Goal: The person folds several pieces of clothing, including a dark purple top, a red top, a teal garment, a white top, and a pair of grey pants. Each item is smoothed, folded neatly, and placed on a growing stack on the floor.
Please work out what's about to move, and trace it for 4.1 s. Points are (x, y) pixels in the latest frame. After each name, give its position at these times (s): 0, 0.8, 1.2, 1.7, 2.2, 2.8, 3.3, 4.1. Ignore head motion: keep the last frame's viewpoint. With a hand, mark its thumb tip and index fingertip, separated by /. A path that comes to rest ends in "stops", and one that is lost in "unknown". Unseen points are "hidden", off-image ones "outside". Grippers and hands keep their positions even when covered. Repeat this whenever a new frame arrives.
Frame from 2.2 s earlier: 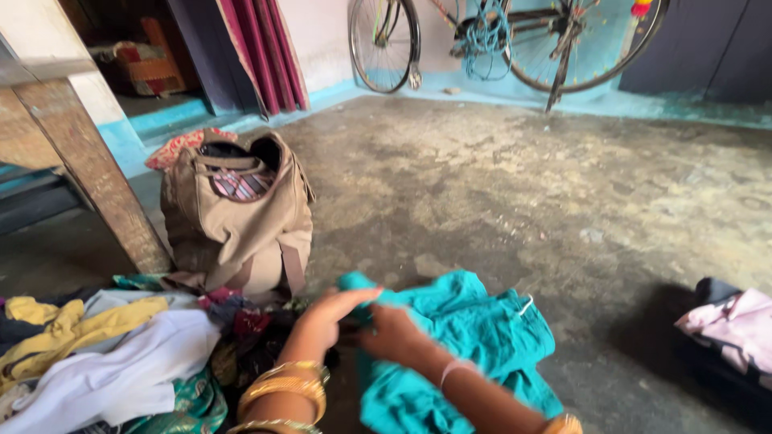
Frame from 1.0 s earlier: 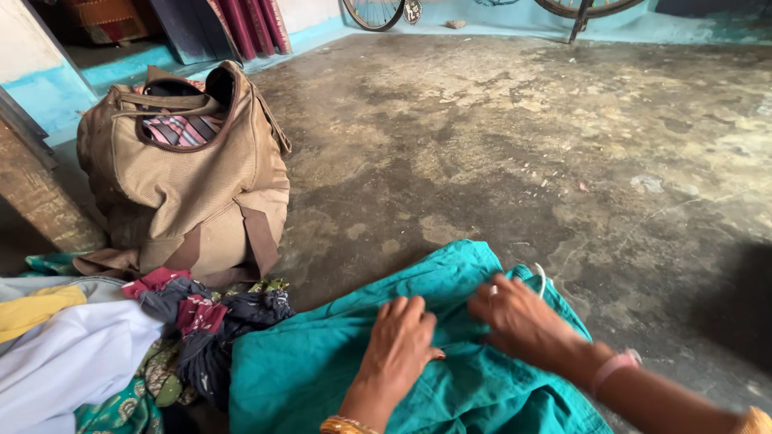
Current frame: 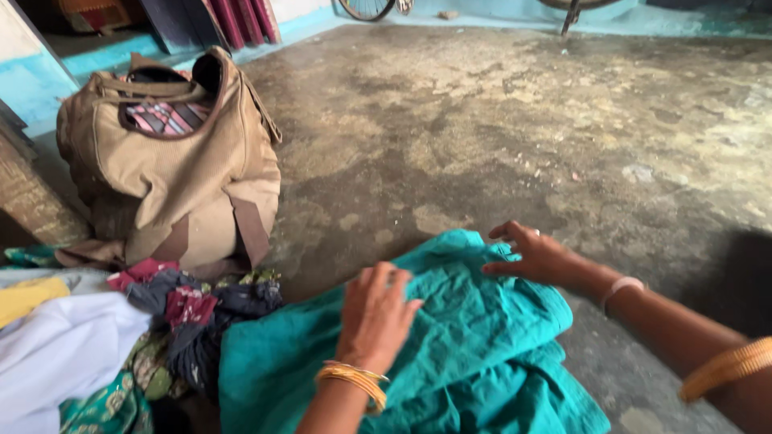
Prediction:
teal garment: (416, 350) (405, 348) (386, 324) (369, 328) (371, 324) (406, 332) (401, 340) (392, 331)
left hand: (420, 304)/(408, 280) (362, 232)/(354, 231) (258, 197)/(252, 192) (244, 168)/(246, 173) (282, 162)/(281, 165) (440, 261)/(394, 240) (291, 377)/(216, 366) (260, 377)/(218, 400)
right hand: (492, 272)/(496, 238) (472, 339)/(475, 305) (482, 221)/(468, 230) (440, 297)/(431, 287) (397, 305)/(414, 262) (544, 228)/(491, 261) (533, 274)/(550, 271) (551, 300)/(548, 293)

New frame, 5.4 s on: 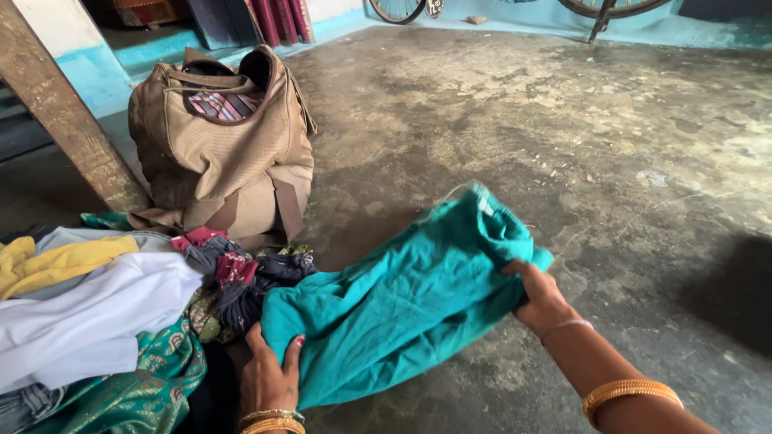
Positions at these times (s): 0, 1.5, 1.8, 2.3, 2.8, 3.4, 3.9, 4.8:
teal garment: (404, 301) (418, 321) (417, 321) (418, 315) (466, 297) (490, 299) (497, 302) (483, 308)
left hand: (300, 337)/(261, 323) (333, 308)/(316, 282) (322, 291)/(307, 283) (277, 332)/(252, 363) (437, 209)/(421, 230) (467, 339)/(422, 277) (477, 302)/(454, 264) (427, 274)/(409, 252)
right hand: (502, 263)/(499, 257) (449, 301)/(454, 270) (454, 290)/(466, 255) (371, 330)/(380, 292) (493, 237)/(437, 243) (532, 263)/(563, 227) (484, 310)/(480, 277) (541, 281)/(564, 261)

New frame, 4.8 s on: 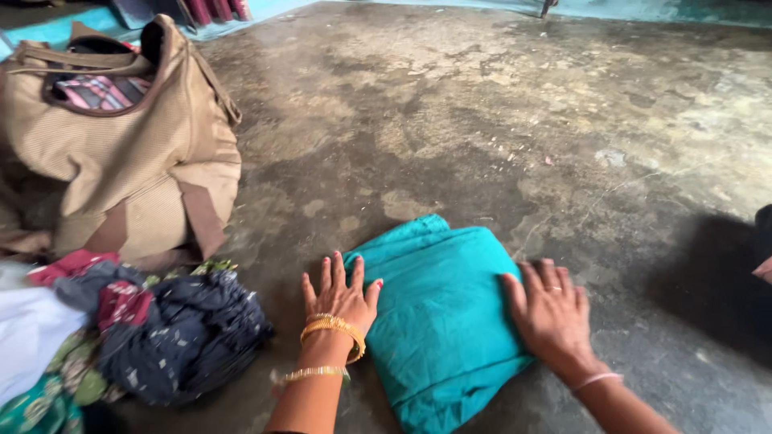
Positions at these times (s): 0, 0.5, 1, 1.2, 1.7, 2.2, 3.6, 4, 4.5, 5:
teal garment: (440, 316) (444, 305) (453, 289) (493, 263) (508, 306) (598, 319) outside outside hidden hidden
left hand: (377, 281)/(356, 256) (390, 351)/(349, 305) (431, 283)/(399, 275) (448, 241)/(445, 237) (380, 230)/(362, 226) (613, 223)/(537, 247) outside outside outside outside
right hand: (501, 281)/(525, 256) (424, 417)/(435, 327) (535, 296)/(557, 259) (605, 248)/(561, 252) (627, 261)/(533, 251) (684, 173)/(554, 204) outside unknown

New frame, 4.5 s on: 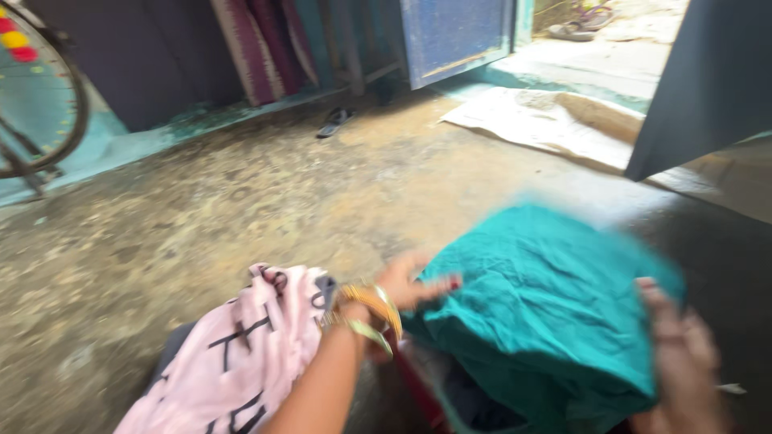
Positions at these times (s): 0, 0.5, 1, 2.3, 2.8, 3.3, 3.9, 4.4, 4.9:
teal garment: (549, 307) (552, 308) (545, 317) (522, 315) (507, 316) (507, 316) hidden hidden hidden
left hand: (462, 283)/(455, 258) (436, 246)/(426, 223) (493, 215)/(468, 192) (475, 263)/(443, 244) (409, 267)/(371, 204) outside unknown
right hand: (639, 272)/(625, 279) (609, 348)/(720, 313) (557, 198)/(560, 166) (501, 254)/(507, 234) (416, 254)/(413, 219) outside unknown

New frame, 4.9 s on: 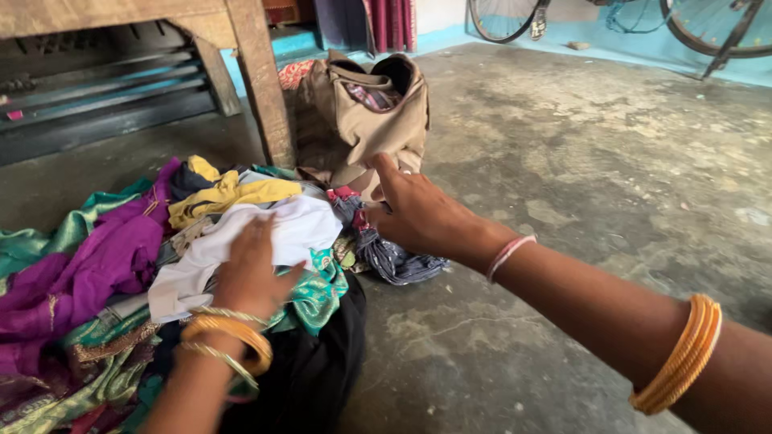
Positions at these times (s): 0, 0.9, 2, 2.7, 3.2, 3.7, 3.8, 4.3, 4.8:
white ribbed top: (247, 247) (304, 299) (577, 317) (616, 276) (576, 299) (590, 246) (607, 236) (637, 262) (624, 235)
left hand: (306, 263)/(273, 208) (291, 215)/(292, 210) (540, 199)/(570, 173) (510, 252)/(543, 234) (529, 210)/(538, 191) (510, 203)/(491, 175) (515, 184)/(493, 162) (542, 200)/(543, 136) (475, 152)/(466, 157)
right hand: (367, 212)/(369, 163) (331, 256)/(329, 176) (545, 272)/(509, 227) (631, 255)/(623, 225) (618, 306)/(597, 268) (713, 205)/(705, 193) (744, 188)/(725, 164) outside (754, 99)/(719, 116)

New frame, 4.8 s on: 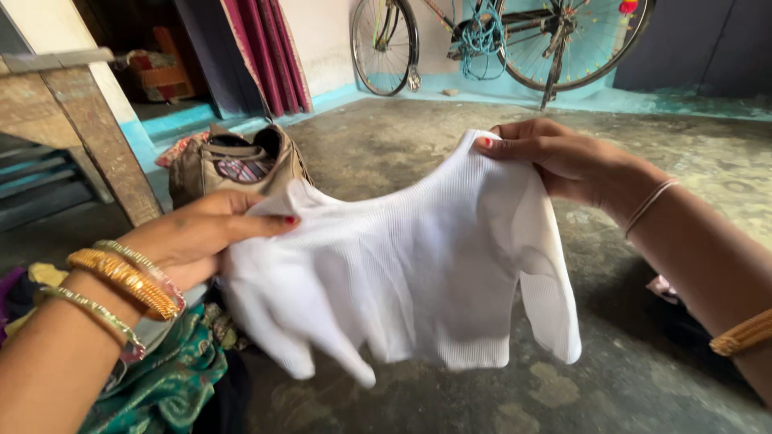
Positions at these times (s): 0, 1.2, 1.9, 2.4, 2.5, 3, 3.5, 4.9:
white ribbed top: (410, 268) (439, 285) (398, 276) (479, 268) (495, 250) (496, 225) (494, 227) (462, 246)
left hand: (282, 219)/(288, 222) (403, 173)/(400, 197) (400, 203)/(410, 190) (422, 227)/(397, 173) (418, 221)/(398, 180) (472, 315)/(439, 283) (318, 229)/(311, 221) (438, 276)/(425, 264)
right hand: (480, 146)/(474, 158) (419, 185)/(432, 167) (419, 185)/(417, 128) (443, 152)/(441, 146) (452, 136)/(449, 132) (448, 111)/(453, 110) (513, 125)/(514, 140) (478, 82)/(459, 105)

